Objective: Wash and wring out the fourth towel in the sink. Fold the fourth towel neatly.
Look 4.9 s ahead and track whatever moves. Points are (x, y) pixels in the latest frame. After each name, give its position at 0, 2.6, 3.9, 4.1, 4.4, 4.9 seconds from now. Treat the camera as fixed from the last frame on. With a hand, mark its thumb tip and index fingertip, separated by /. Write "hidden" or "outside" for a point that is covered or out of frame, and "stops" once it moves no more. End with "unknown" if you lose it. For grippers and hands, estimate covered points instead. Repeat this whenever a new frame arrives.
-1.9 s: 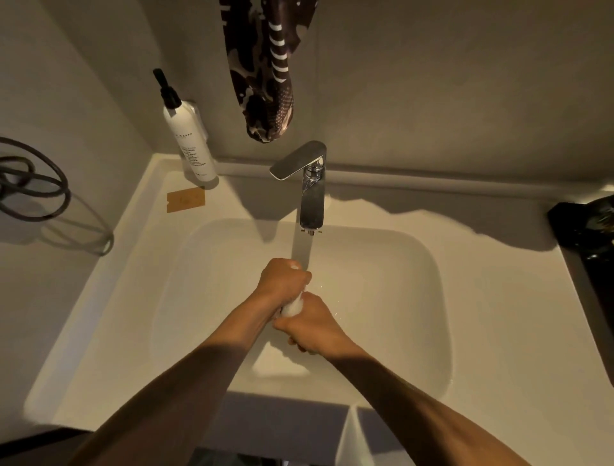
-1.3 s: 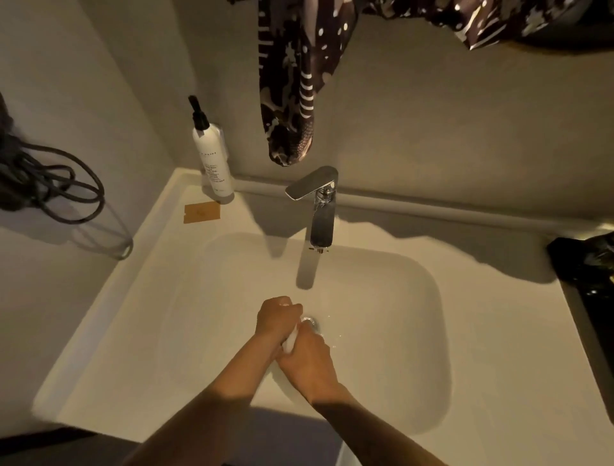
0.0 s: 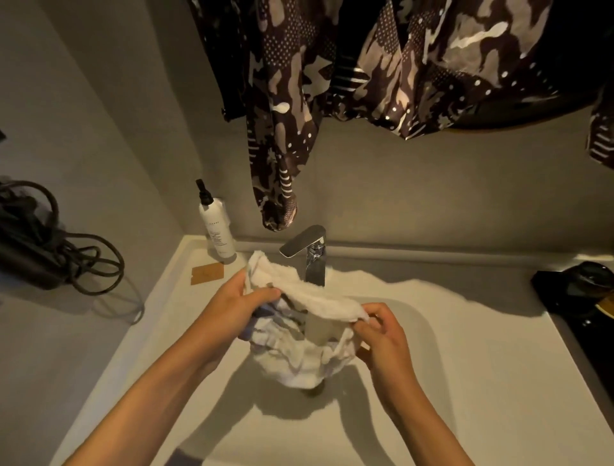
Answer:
white towel with gray stripes: (299, 327) (309, 339) (300, 332) (305, 336) (309, 312) (326, 306)
left hand: (277, 288)/(282, 278) (279, 321)/(314, 338) (210, 287)/(216, 278) (217, 284)/(223, 281) (206, 264)/(216, 257) (221, 291)/(222, 249)
right hand: (350, 324)/(350, 319) (292, 292)/(284, 271) (380, 326)/(377, 324) (393, 295)/(394, 313) (421, 266)/(405, 277) (438, 273)/(428, 267)

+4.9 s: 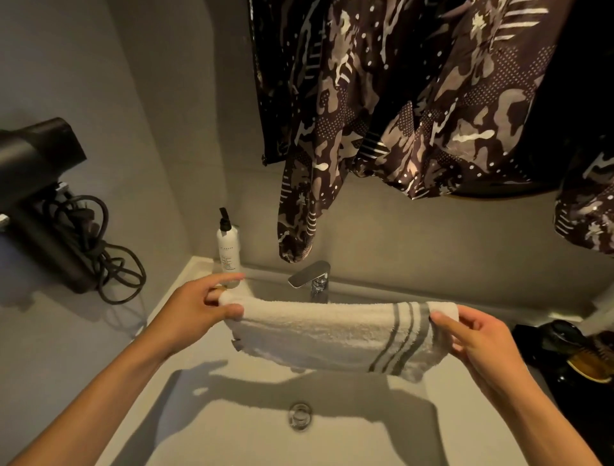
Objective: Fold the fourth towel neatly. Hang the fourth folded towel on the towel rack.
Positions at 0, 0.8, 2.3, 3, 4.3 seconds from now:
white towel with gray stripes: (336, 334) (321, 342) (364, 360) outside outside
left hand: (242, 311)/(247, 274) (242, 277)/(238, 283) (345, 348)/(350, 339) (349, 439)/(353, 432) outside
right hand: (434, 314)/(425, 308) (420, 307)/(437, 322) (403, 329)/(393, 342) (432, 444)/(416, 417) outside

